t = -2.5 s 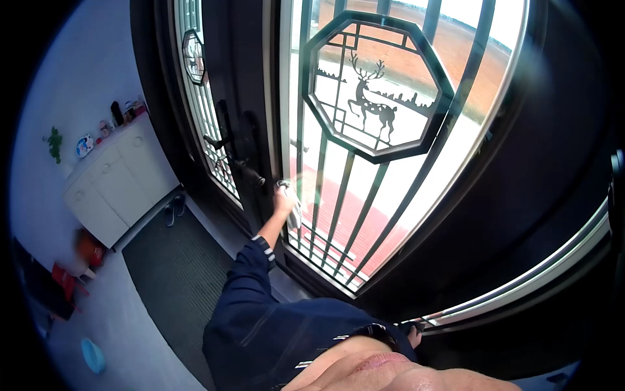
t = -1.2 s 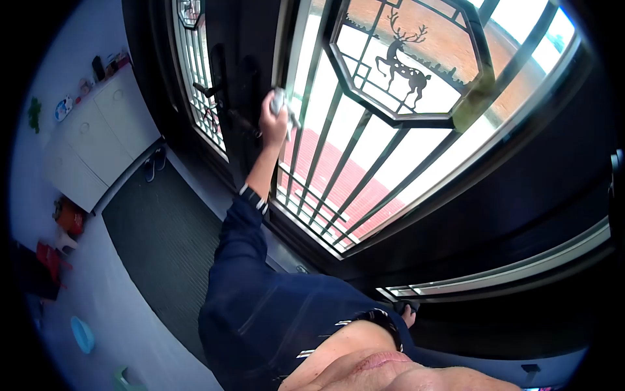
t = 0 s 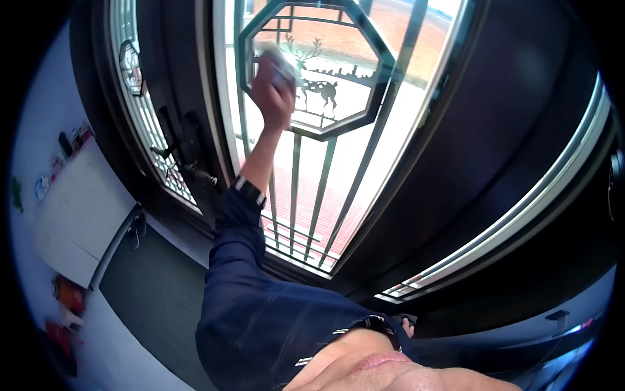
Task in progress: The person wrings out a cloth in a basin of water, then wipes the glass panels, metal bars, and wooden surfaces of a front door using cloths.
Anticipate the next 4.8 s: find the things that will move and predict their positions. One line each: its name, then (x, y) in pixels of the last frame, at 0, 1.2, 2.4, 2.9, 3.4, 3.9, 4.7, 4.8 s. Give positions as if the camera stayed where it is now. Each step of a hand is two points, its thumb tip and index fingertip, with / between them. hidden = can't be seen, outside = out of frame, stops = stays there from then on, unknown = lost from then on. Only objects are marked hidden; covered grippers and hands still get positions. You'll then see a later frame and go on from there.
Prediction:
white cloth: (281, 66) (360, 222) (366, 199) (274, 200) (239, 153) (257, 226) (272, 226) (253, 191)
dark gray and olive cloth: (407, 320) (411, 320) (398, 295) (392, 296) (385, 298) (379, 304) (371, 295) (375, 300)
left hand: (296, 80)/(290, 67) (356, 226)/(364, 221) (353, 197)/(362, 193) (268, 193)/(257, 193) (248, 161)/(230, 154) (255, 218)/(256, 221) (274, 223)/(267, 219) (263, 193)/(249, 190)
right hand: (404, 319)/(403, 320) (410, 318)/(409, 321) (393, 308)/(394, 307) (386, 304)/(388, 303) (379, 305)/(381, 303) (374, 303)/(377, 302) (369, 297)/(374, 293) (373, 300)/(377, 297)

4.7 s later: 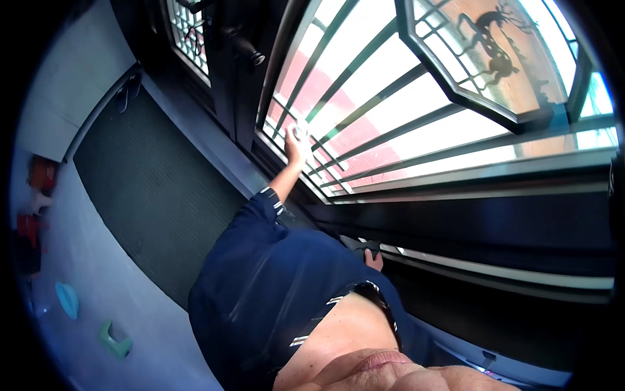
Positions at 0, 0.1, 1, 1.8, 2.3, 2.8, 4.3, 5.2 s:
white cloth: (302, 135) (305, 90) (436, 196) (349, 220) (344, 228) (348, 234) (320, 226) (358, 237)
dark gray and olive cloth: (369, 248) (370, 255) (384, 271) (505, 270) (417, 262) (525, 289) (403, 252) (536, 301)
left hand: (306, 133)/(300, 125) (316, 99)/(301, 87) (429, 194)/(442, 187) (345, 219)/(355, 213) (337, 227)/(349, 222) (340, 237)/(353, 230) (321, 232)/(324, 224) (357, 253)/(362, 245)
right hand: (367, 250)/(371, 247) (369, 255)/(372, 252) (391, 271)/(390, 270) (525, 266)/(529, 270) (420, 264)/(422, 261) (555, 282)/(560, 292) (409, 253)/(409, 250) (537, 299)/(541, 307)

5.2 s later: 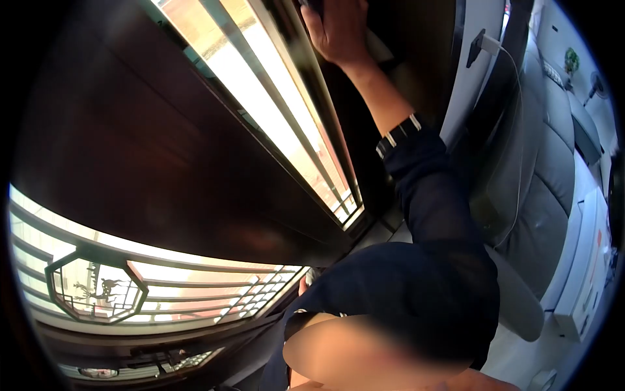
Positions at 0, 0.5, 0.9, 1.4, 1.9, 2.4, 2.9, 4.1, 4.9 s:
white cloth: (311, 277) (353, 263) (340, 280) (306, 312) (318, 313) (327, 292) (331, 297) hidden (280, 363)
dark gray and olive cloth: (317, 8) (365, 168) (349, 219) (308, 287) (330, 284) (457, 139) (412, 190) (311, 184) (236, 308)
left hand: (329, 276)/(323, 267) (357, 266)/(349, 258) (344, 281)/(336, 274) (302, 298)/(300, 291) (320, 310)/(323, 289) (320, 286)/(321, 276) (326, 292)/(324, 285) (319, 334)/(325, 330) (284, 364)/(280, 361)
right hand: (310, 11)/outside (356, 172)/(361, 160) (345, 201)/(344, 199) (309, 289)/(309, 278) (329, 299)/(332, 272) (442, 154)/(460, 138) (411, 185)/(420, 174) (306, 195)/(312, 173) (246, 309)/(231, 308)

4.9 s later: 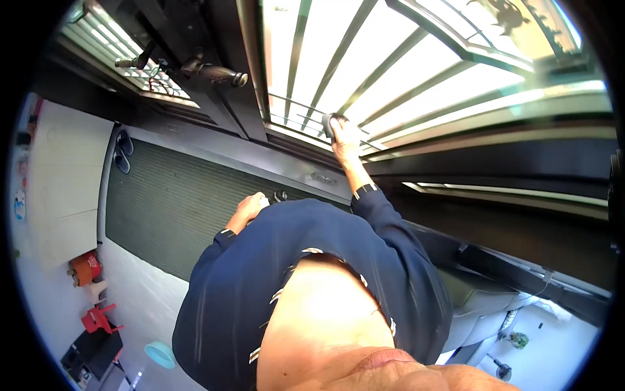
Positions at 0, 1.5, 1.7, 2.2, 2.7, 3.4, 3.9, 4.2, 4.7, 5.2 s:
white cloth: (264, 201) (282, 91) (294, 143) (323, 200) (331, 242) (345, 198) (346, 171) (339, 171) (354, 173) (351, 166)
dark gray and olive cloth: (333, 124) (517, 160) (553, 173) (428, 176) (446, 188) (465, 203) (421, 189) (426, 195) (418, 180) (453, 213)
left hand: (270, 208)/(263, 198) (284, 87)/(273, 72) (299, 142)/(297, 130) (326, 206)/(321, 197) (327, 257)/(325, 248) (343, 203)/(346, 197) (345, 175)/(350, 168) (338, 176)/(344, 169) (353, 177)/(357, 169) (351, 168)/(353, 161)
right hand: (337, 137)/(334, 120) (507, 161)/(532, 184) (545, 170)/(564, 187) (424, 184)/(433, 175) (382, 266)/(375, 262) (456, 198)/(467, 202) (415, 184)/(421, 187) (421, 191)/(429, 193) (410, 179)/(414, 181) (451, 211)/(455, 216)

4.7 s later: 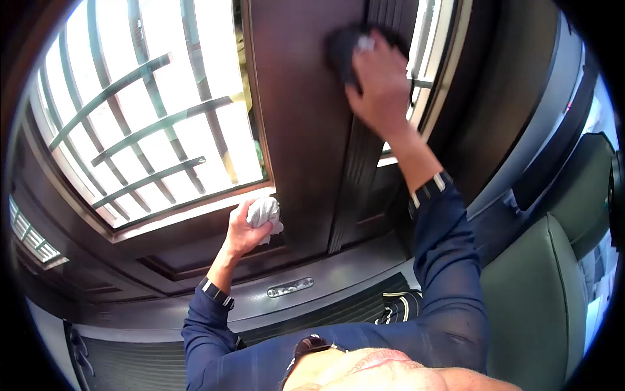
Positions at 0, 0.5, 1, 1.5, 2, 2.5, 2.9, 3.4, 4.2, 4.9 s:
white cloth: (265, 214) (250, 206) (259, 211) (262, 207) (262, 210) (262, 209) (263, 210) (262, 212) (270, 209) (272, 209)
dark gray and olive cloth: (357, 51) (477, 32) (421, 124) (393, 160) (484, 118) (415, 221) (514, 101) (439, 204) (422, 254) (386, 226)
left hand: (270, 223)/(264, 200) (253, 210)/(245, 192) (262, 215)/(253, 194) (265, 210)/(256, 192) (263, 212)/(252, 195) (265, 214)/(253, 198) (263, 214)/(252, 197) (262, 215)/(255, 198) (272, 210)/(268, 195) (271, 214)/(273, 195)
right hand: (350, 83)/(352, 55) (472, 38)/(485, 32) (410, 140)/(419, 125) (397, 168)/(393, 153) (466, 105)/(467, 94) (415, 229)/(410, 219) (509, 103)/(510, 88) (431, 212)/(432, 202) (423, 248)/(427, 245) (385, 221)/(393, 217)

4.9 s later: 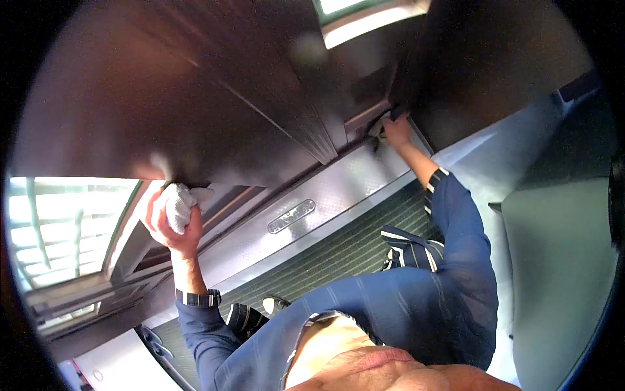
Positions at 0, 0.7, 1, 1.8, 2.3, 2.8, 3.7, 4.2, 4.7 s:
white cloth: (179, 205) (202, 267) (202, 266) (153, 208) (155, 158) (245, 189) (240, 226) (222, 220) (150, 211)
dark gray and olive cloth: (388, 123) (354, 132) (311, 100) (282, 183) (286, 174) (341, 109) (324, 182) (322, 180) (316, 177)
left hand: (188, 202)/(164, 196) (208, 273)/(198, 258) (210, 276)/(200, 257) (167, 211)/(161, 202) (174, 170)/(171, 154) (247, 204)/(252, 194) (249, 232)/(251, 222) (227, 229)/(217, 218) (160, 226)/(162, 215)
right hand: (385, 116)/(395, 109) (346, 131)/(346, 119) (291, 123)/(294, 73) (296, 192)/(278, 174) (299, 184)/(287, 160) (335, 132)/(335, 109) (336, 188)/(320, 179) (324, 184)/(319, 170) (318, 179)/(318, 166)

